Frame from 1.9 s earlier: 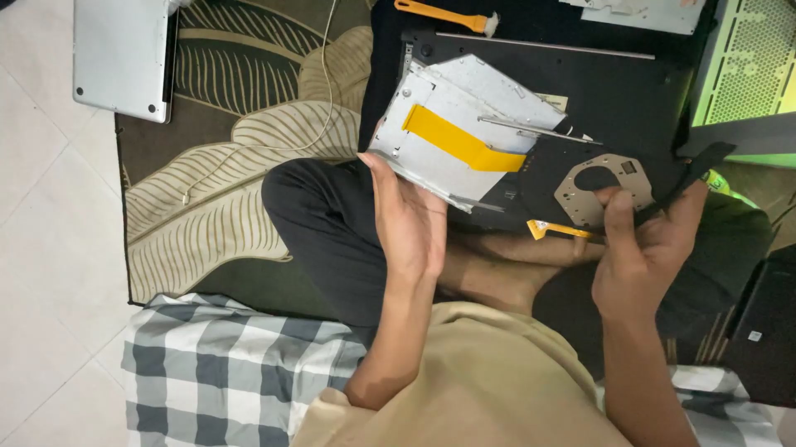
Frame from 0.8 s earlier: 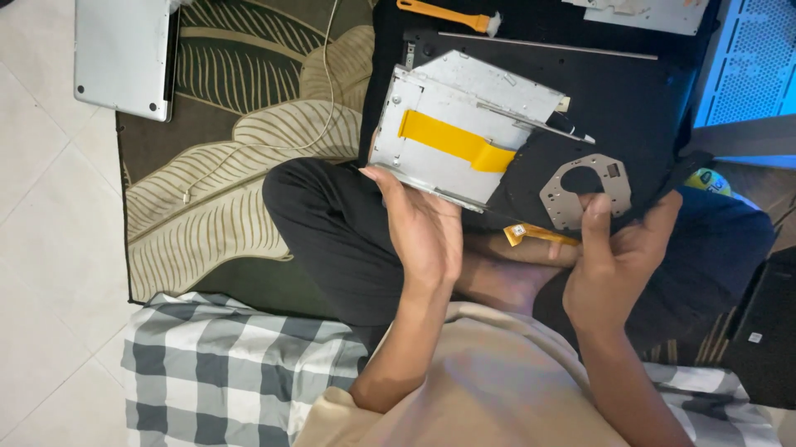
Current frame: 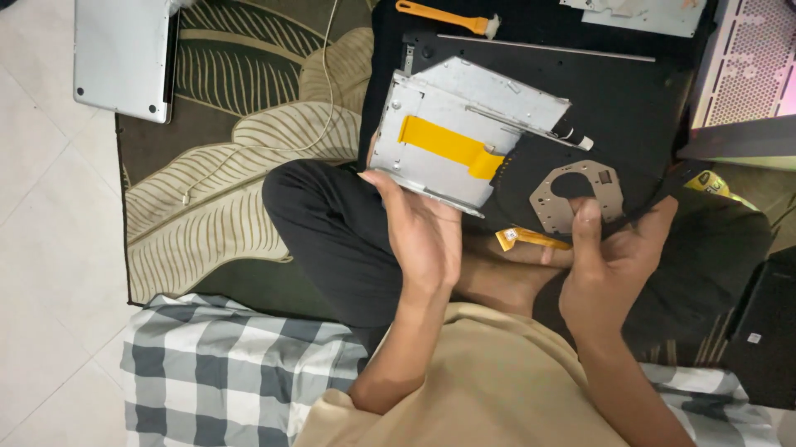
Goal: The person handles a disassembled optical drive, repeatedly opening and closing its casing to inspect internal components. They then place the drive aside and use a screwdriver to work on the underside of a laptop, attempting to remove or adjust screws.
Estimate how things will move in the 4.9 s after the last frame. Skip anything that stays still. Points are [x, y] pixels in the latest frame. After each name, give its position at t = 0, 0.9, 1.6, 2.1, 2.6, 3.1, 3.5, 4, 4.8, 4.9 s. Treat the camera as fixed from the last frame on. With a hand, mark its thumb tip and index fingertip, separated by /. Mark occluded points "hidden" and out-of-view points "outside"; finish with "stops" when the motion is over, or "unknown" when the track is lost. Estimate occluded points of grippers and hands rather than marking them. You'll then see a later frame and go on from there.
silver and black optical drive: [510, 159] [519, 157] [509, 193] [507, 188] [510, 188] [517, 197] [522, 197] [521, 198] stops
left hand: [364, 176]/[379, 120] [379, 176]/[415, 121] [448, 172]/[419, 154] [457, 158]/[420, 139] [456, 155]/[409, 129] [460, 166]/[399, 127] [469, 166]/[415, 133] [465, 170]/[423, 133] [468, 167]/[429, 147] [467, 167]/[429, 147]
right hand: [592, 202]/[626, 181] [601, 203]/[643, 175] [590, 197]/[615, 155] [600, 191]/[621, 156] [619, 190]/[621, 157] [620, 188]/[636, 153] [621, 183]/[638, 157] [608, 187]/[620, 160] [597, 188]/[637, 141] [597, 189]/[635, 140]

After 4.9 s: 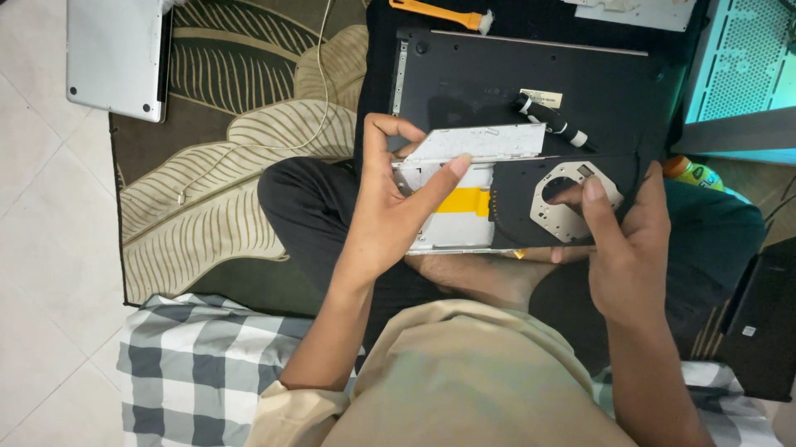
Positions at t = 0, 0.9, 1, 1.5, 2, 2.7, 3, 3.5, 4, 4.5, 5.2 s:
silver and black optical drive: [510, 196] [508, 196] [509, 198] [548, 146] [524, 159] [519, 180] [445, 219] [436, 213] [436, 205] [435, 203] [477, 184]
left hand: [459, 162]/[420, 142] [466, 171]/[424, 150] [466, 168]/[421, 153] [400, 153]/[386, 129] [418, 163]/[432, 134] [407, 147]/[418, 141] [354, 132]/[388, 96] [371, 126]/[388, 101] [377, 114]/[399, 68] [331, 122]/[368, 58] [389, 181]/[374, 135]
right hand: [588, 183]/[626, 133] [600, 181]/[593, 146] [600, 183]/[598, 143] [606, 216]/[627, 192] [603, 190]/[599, 165] [588, 199]/[651, 148] [496, 267]/[481, 290] [465, 288]/[477, 274] [472, 296]/[497, 217] [512, 251]/[527, 201] [608, 173]/[593, 155]

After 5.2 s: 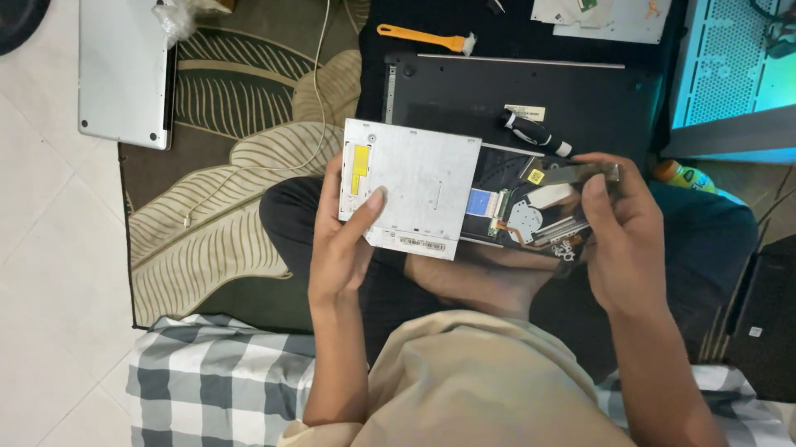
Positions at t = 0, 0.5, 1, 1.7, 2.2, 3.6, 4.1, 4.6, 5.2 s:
silver and black optical drive: [466, 196] [473, 191] [486, 193] [496, 197] [498, 197] [474, 188] [493, 135] [470, 177] [469, 189]
left hand: [382, 198]/[366, 155] [386, 201]/[366, 160] [405, 212]/[388, 169] [414, 217]/[401, 171] [419, 216]/[408, 169] [381, 191]/[390, 158] [371, 172]/[382, 129] [418, 166]/[420, 132] [408, 193]/[413, 152]
right hand: [590, 181]/[577, 164] [529, 212]/[599, 166] [521, 199]/[614, 138] [533, 204]/[620, 152] [539, 199]/[616, 154] [537, 209]/[513, 193] [570, 194]/[569, 156] [528, 216]/[516, 193] [525, 222]/[517, 198]

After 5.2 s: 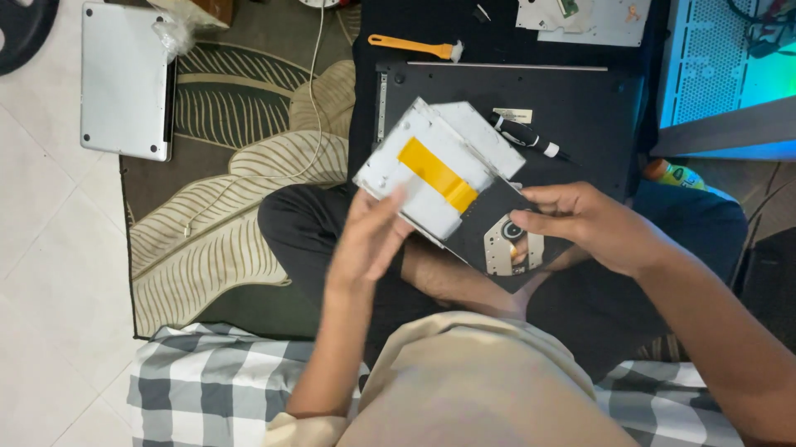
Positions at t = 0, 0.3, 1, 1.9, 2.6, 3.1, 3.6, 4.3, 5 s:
silver and black optical drive: [463, 189] [459, 215] [471, 234] [479, 237] [478, 244] [474, 248] [479, 248] [479, 254] [484, 272]
left hand: [402, 193]/[407, 153] [369, 164]/[414, 143] [460, 194]/[427, 215] [472, 211]/[455, 211] [468, 223]/[473, 204] [470, 222]/[461, 191] [473, 225]/[455, 201] [476, 231]/[460, 202] [484, 241]/[457, 209]
right hand: [518, 219]/[510, 197] [518, 229]/[495, 222] [523, 237]/[498, 225] [525, 238]/[501, 233] [525, 244]/[499, 244] [519, 251]/[515, 271] [529, 246]/[501, 236] [519, 243]/[495, 257] [520, 255]/[495, 273]

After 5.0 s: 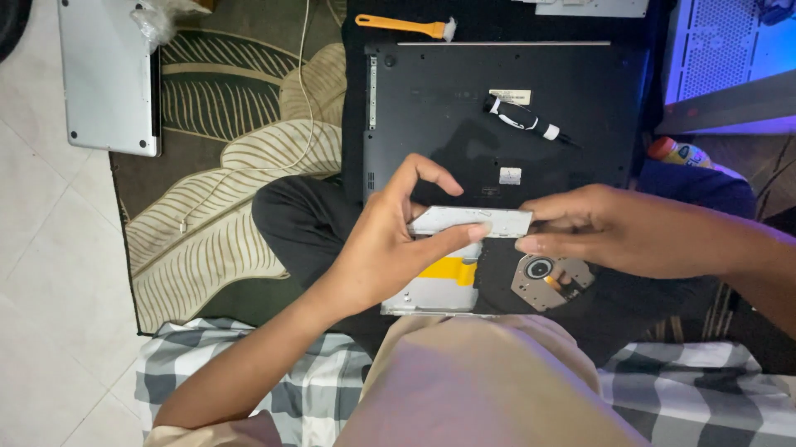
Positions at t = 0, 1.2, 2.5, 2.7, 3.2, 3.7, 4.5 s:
silver and black optical drive: [483, 263] [455, 203] [464, 203] [465, 189] [465, 190] [464, 190] [468, 199]
left hand: [481, 232]/[452, 199] [396, 189]/[439, 146] [358, 188]/[405, 150] [343, 184]/[390, 147] [338, 187]/[403, 153] [355, 186]/[404, 160] [372, 199]/[423, 162]
right hand: [520, 245]/[495, 262] [481, 236]/[468, 224] [538, 174]/[562, 139] [572, 145]/[580, 138] [575, 139]/[581, 134] [524, 176]/[604, 110] [507, 190]/[545, 126]

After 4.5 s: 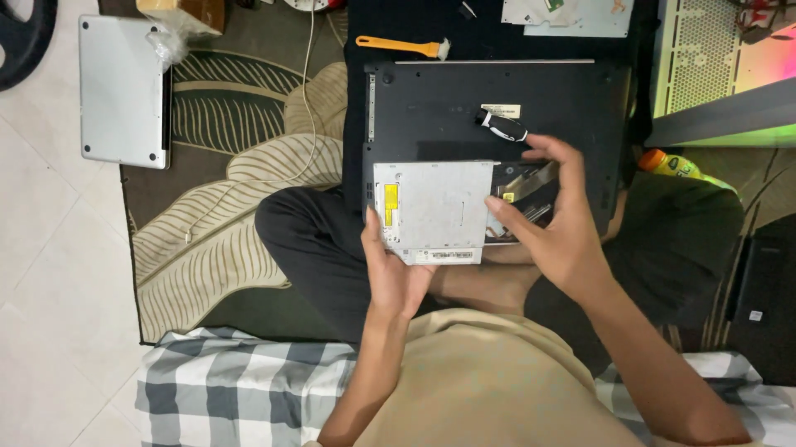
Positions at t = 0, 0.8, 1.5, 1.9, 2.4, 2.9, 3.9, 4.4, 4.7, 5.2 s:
silver and black optical drive: [460, 211] [456, 208] [457, 204] [476, 198] [486, 180] [443, 174] [477, 192] [480, 194] [482, 193] [474, 192]
left hand: [370, 211]/[419, 177] [354, 198]/[404, 173] [356, 191]/[402, 167] [392, 179]/[435, 158] [396, 206]/[413, 182] [379, 165]/[438, 133] [375, 193]/[406, 158] [377, 203]/[408, 169] [384, 199]/[416, 163] [368, 207]/[398, 176]
right hand: [496, 202]/[530, 143] [539, 173]/[567, 137] [586, 155]/[558, 159] [569, 165]/[553, 176] [539, 212]/[556, 195] [506, 234]/[474, 238] [529, 228]/[520, 238] [530, 229]/[528, 225] stops

